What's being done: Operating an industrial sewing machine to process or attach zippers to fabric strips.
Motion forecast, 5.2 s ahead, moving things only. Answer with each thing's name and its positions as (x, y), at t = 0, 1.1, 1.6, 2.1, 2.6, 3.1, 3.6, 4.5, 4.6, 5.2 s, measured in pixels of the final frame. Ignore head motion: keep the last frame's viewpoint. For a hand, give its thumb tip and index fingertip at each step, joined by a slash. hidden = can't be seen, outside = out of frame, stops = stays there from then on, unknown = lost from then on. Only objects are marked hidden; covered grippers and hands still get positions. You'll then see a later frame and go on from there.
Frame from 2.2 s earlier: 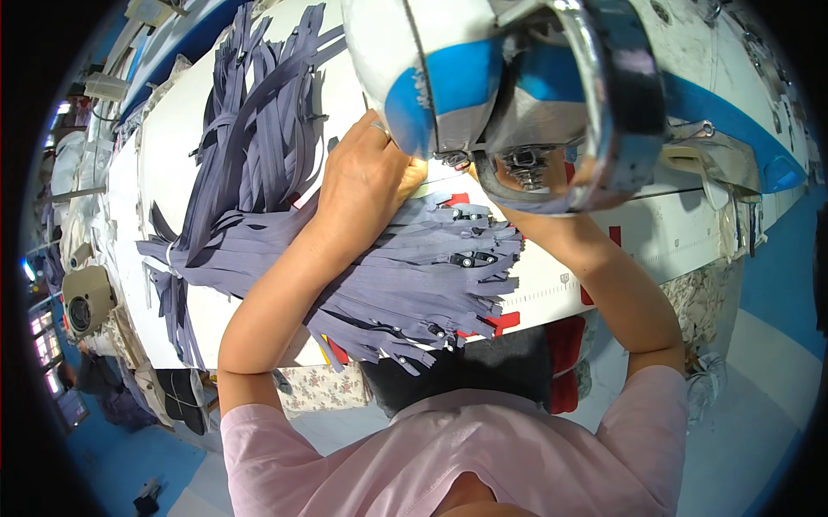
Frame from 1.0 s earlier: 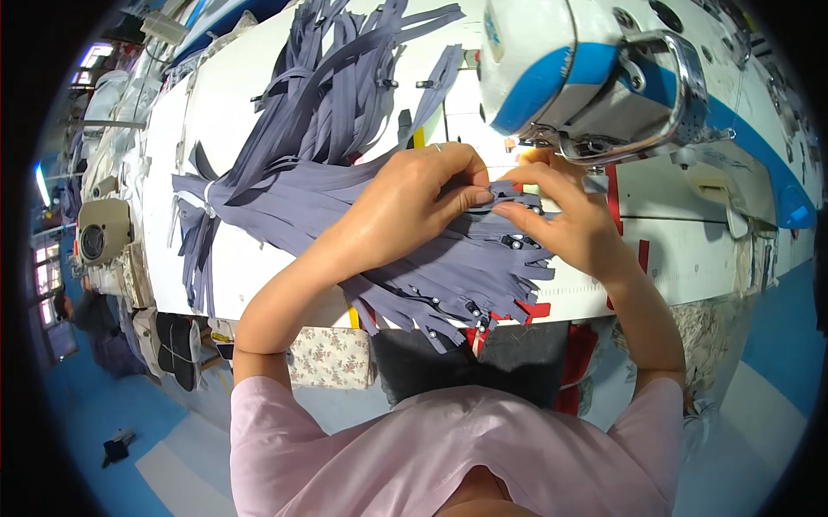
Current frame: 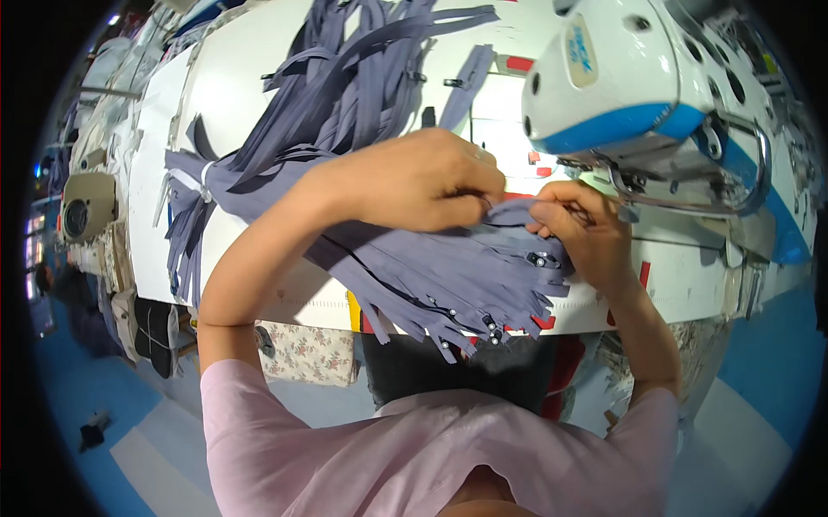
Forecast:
gray-purple zipper: (511, 209) (531, 171) (520, 175) (519, 173) (515, 161) stops
left hand: (476, 204)/(479, 198) (485, 167)/(501, 158) (496, 182)/(498, 171) (494, 171)/(498, 163) (491, 157)/(484, 148) (481, 155)/(477, 140) (479, 154)/(487, 137) (483, 154)/(490, 134) (481, 154)/(489, 134) (486, 158)/(497, 136)
right hand: (530, 208)/(529, 201) (540, 187)/(545, 170) (543, 197)/(546, 179) (547, 187)/(537, 158) (541, 186)/(529, 162) (540, 187)/(533, 166) (550, 192)/(540, 172) (547, 198)/(535, 175) (549, 200)/(536, 179) (549, 194)/(533, 169)

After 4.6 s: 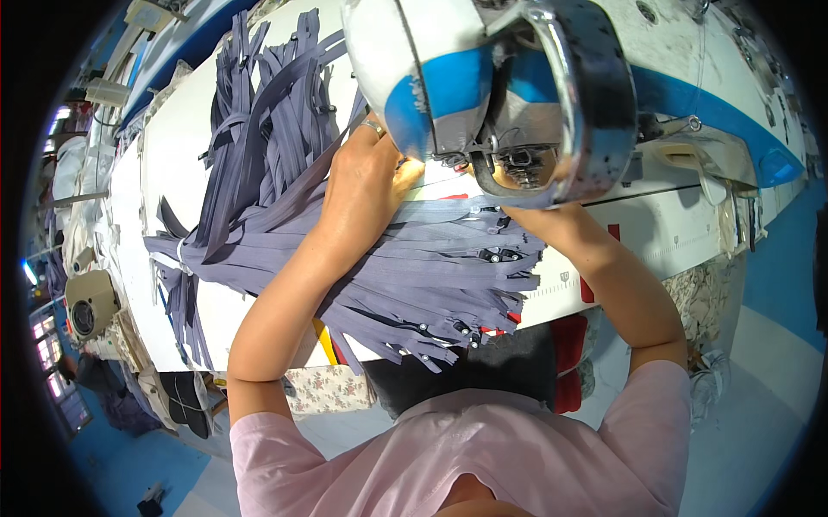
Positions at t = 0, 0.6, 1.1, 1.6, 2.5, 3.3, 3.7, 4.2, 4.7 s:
gray-purple zipper: (440, 162) (442, 163) (365, 95) (349, 93) stops
gray-purple zipper: hidden hidden hidden (462, 201) (448, 194) (456, 185) (438, 180) (463, 180) (463, 175)
left hand: (409, 165)/(409, 144) (413, 168)/(416, 144) (405, 161)/(400, 140) (440, 219)/(435, 205) (449, 218)/(429, 203) (433, 190)/(413, 178) (414, 191)/(413, 176) (443, 186)/(442, 177) (442, 187)/(444, 178)
right hand: (496, 187)/(476, 170) (495, 181)/(470, 162) (498, 197)/(499, 166) (494, 203)/(511, 192) (477, 204)/(473, 187) (487, 186)/(483, 176) (463, 186)/(466, 175) (488, 194)/(486, 172) (490, 184)/(489, 168)

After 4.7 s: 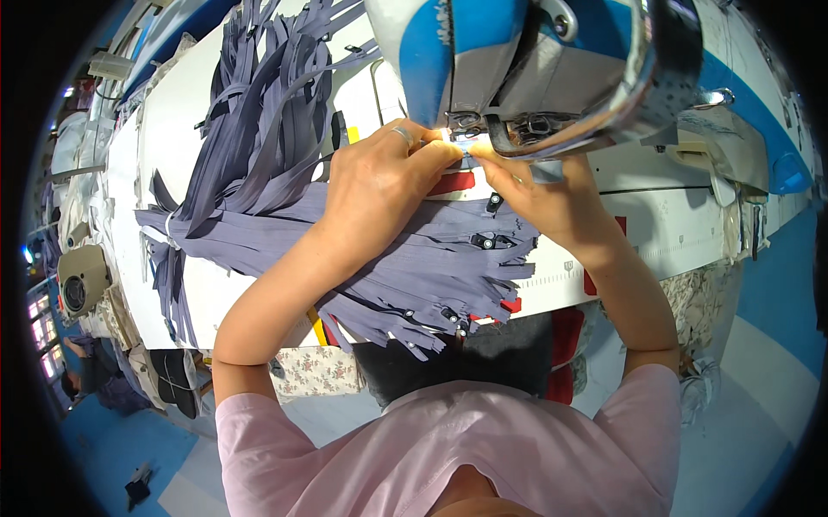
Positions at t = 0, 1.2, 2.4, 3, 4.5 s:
gray-purple zipper: (463, 154) (449, 139) (443, 138) (448, 136) (341, 72)
left hand: (441, 165)/(443, 155) (419, 139)/(409, 130) (420, 145)/(408, 122) (419, 140)/(406, 127) (338, 113)/(337, 98)
right hand: (491, 165)/(491, 147) (482, 154)/(478, 136) (500, 159)/(489, 148) (500, 157)/(482, 139) (492, 213)/(499, 187)

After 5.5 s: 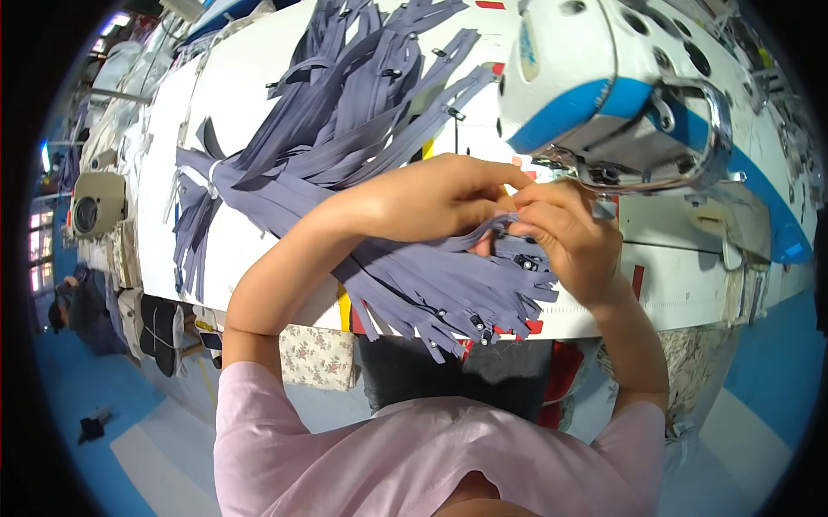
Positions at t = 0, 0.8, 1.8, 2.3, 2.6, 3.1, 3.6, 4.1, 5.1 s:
gray-purple zipper: (481, 233) (509, 236) (498, 170) (515, 183) (512, 184) (512, 175) (507, 165) (504, 165) (501, 162)
left hand: (498, 208)/(526, 201) (509, 218)/(514, 204) (450, 172)/(462, 163) (487, 186)/(489, 175) (493, 187)/(492, 175) (498, 176)/(483, 167) (489, 161)/(468, 150) (480, 160)/(472, 147) (482, 161)/(477, 133)
right hand: (513, 226)/(524, 209) (533, 210)/(533, 205) (530, 199)/(536, 183) (537, 206)/(544, 182) (531, 203)/(537, 186) (534, 189)/(543, 175) (540, 192)/(527, 166) (543, 190)/(545, 184) (537, 201)/(529, 169)

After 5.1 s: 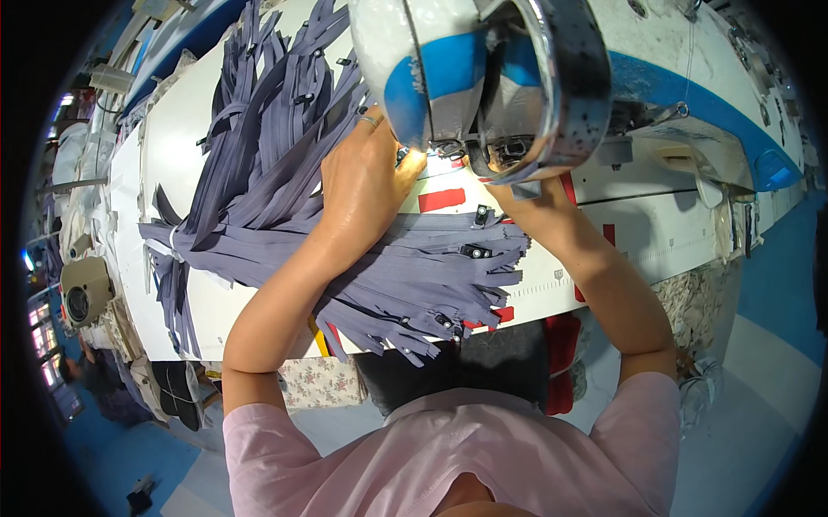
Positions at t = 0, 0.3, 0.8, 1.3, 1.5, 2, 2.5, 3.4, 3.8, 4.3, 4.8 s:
gray-purple zipper: (437, 153) (438, 152) (439, 151) (434, 144) (328, 79) hidden hidden hidden hidden hidden hidden
gray-purple zipper: hidden hidden hidden hidden (419, 217) (452, 197) (473, 214) (436, 169) (442, 162) (445, 159) (441, 152)
left hand: (414, 158)/(401, 132) (413, 158)/(401, 132) (411, 159)/(399, 131) (404, 151)/(392, 131) (327, 110)/(319, 102) (460, 213)/(446, 182) (468, 220)/(470, 191) (417, 170)/(414, 150) (422, 169)/(419, 156) (423, 163)/(417, 146) (417, 158)/(423, 130)
right hand: (487, 181)/(472, 149) (489, 184)/(471, 156) (490, 160)/(472, 142) (482, 172)/(477, 154) (477, 200)/(482, 176) (487, 202)/(476, 173) (506, 203)/(499, 182) (463, 176)/(469, 165) (466, 173)/(466, 159) (470, 166)/(464, 150) (476, 166)/(464, 142)

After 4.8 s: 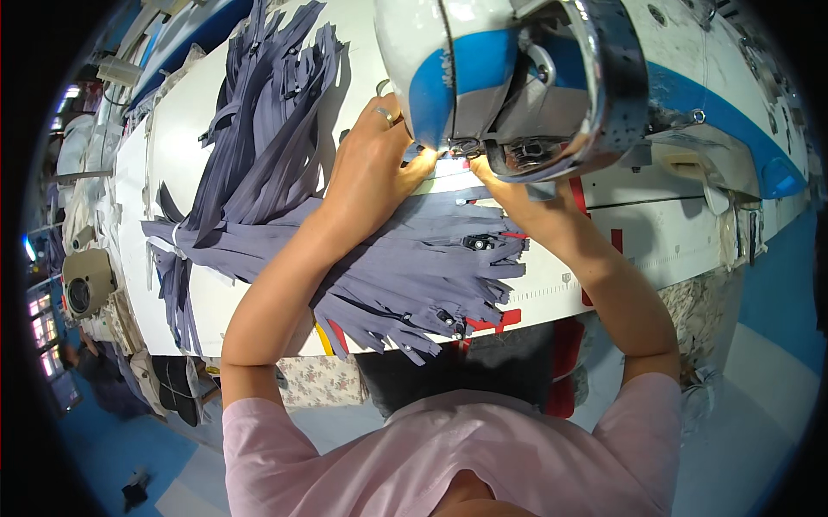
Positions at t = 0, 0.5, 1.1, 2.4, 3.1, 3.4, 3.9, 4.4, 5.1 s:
gray-purple zipper: (450, 154) (447, 154) (447, 153) (450, 153) (343, 83) hidden hidden hidden hidden
gray-purple zipper: hidden hidden hidden hidden (430, 221) (430, 221) (456, 179) (432, 180) (463, 181)
left hand: (426, 159)/(433, 131) (422, 162)/(425, 134) (425, 161)/(417, 139) (422, 158)/(424, 131) (347, 102)/(346, 90) (351, 145)/(353, 114) (436, 199)/(433, 190) (396, 194)/(389, 201) (437, 183)/(436, 173)
right hand: (484, 168)/(473, 144) (481, 181)/(467, 150) (478, 167)/(474, 148) (483, 178)/(479, 157) (500, 229)/(502, 198) (494, 219)/(495, 196) (483, 183)/(473, 163) (480, 187)/(476, 165) (480, 192)/(485, 198)

